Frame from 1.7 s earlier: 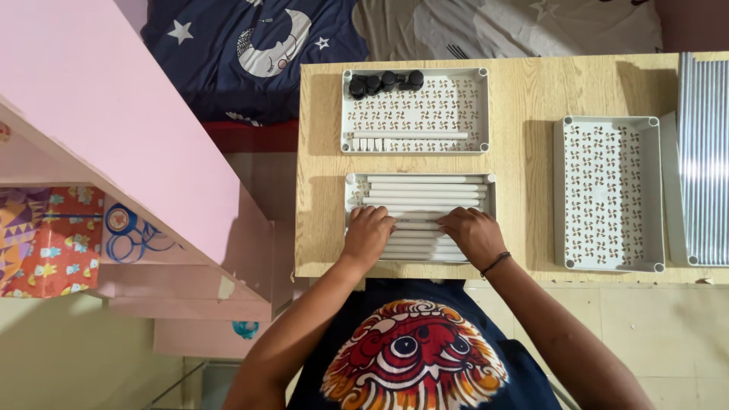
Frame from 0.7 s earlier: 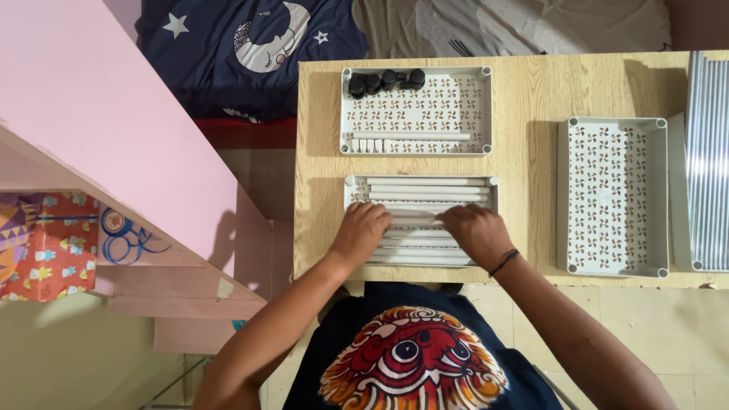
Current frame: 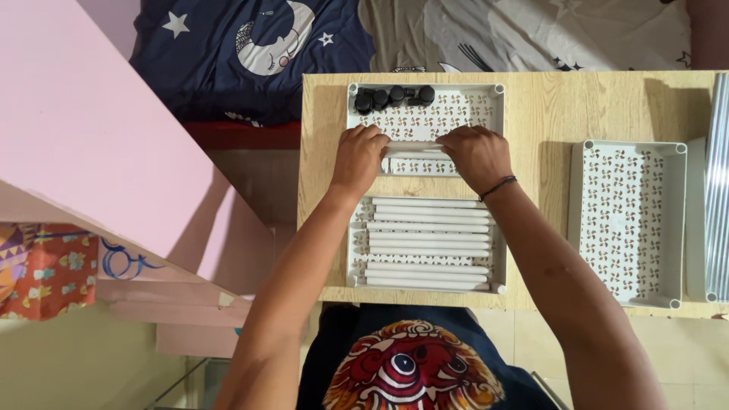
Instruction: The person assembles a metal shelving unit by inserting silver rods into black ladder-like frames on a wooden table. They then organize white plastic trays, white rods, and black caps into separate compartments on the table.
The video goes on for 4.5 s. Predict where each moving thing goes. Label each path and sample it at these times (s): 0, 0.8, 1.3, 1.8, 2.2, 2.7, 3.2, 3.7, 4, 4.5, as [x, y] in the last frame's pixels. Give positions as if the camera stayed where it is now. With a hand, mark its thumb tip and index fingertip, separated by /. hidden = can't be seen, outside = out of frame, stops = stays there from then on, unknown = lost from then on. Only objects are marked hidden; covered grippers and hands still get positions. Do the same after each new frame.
white plastic rod: [426, 268] [426, 268] [426, 268] [426, 268] [416, 273] [409, 256] [413, 189] [418, 159] [419, 158] [416, 147]
left hand: [384, 149]/[386, 146] [381, 149]/[386, 146] [395, 232]/[393, 228] [391, 274]/[391, 267] [390, 274]/[391, 266] [381, 257]/[382, 248] [384, 191]/[386, 185] [384, 161]/[388, 154] [382, 161]/[386, 154] [382, 172]/[382, 168]
right hand: [445, 149]/[442, 145] [444, 149]/[439, 148] [431, 238]/[431, 235] [437, 275]/[435, 267] [437, 275]/[436, 268] [434, 256]/[432, 249] [436, 191]/[436, 186] [433, 161]/[433, 157] [429, 161]/[429, 156] [428, 177]/[429, 175]

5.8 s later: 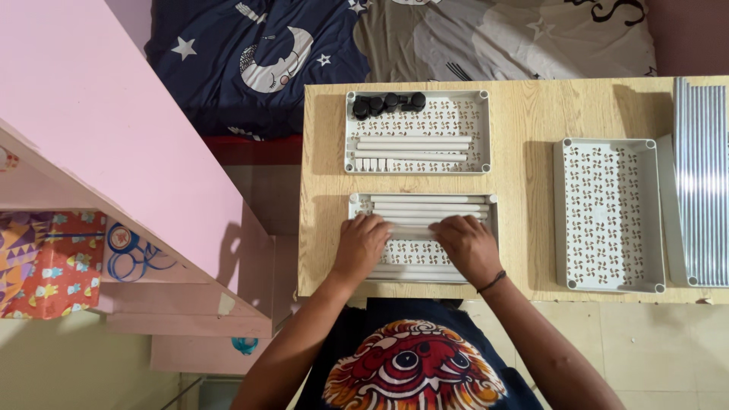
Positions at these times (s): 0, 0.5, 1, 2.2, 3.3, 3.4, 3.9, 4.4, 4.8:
white plastic rod: [416, 231] [409, 154] [407, 115] [409, 123] stops
white plastic rod: [423, 230] [423, 230] [423, 230] [423, 230] [413, 201] [411, 185] [408, 112] stops
left hand: [390, 235]/[392, 228] [379, 163]/[382, 154] [369, 119]/[376, 114] [390, 214]/[387, 206] [382, 206]/[384, 201] [380, 190]/[381, 186] [376, 121]/[379, 113] stops
right hand: [435, 236]/[434, 230] [425, 159]/[425, 153] [418, 119]/[417, 113] [423, 209]/[423, 204] [434, 203]/[432, 200] [432, 188]/[431, 184] [432, 116]/[428, 114] stops

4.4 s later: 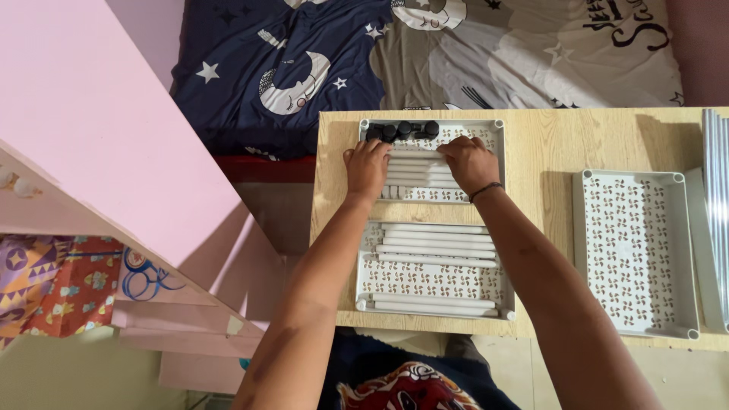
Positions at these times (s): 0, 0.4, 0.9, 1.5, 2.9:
white plastic rod: [436, 260] [436, 260] [436, 260] [429, 272] [423, 163]
left hand: [387, 157]/[391, 150] [382, 159]/[388, 153] [388, 179]/[391, 170] [394, 277]/[398, 265] [385, 175]/[386, 169]
right hand: [447, 157]/[441, 152] [445, 156]/[438, 152] [448, 169]/[443, 164] [450, 281]/[448, 269] [439, 176]/[438, 170]

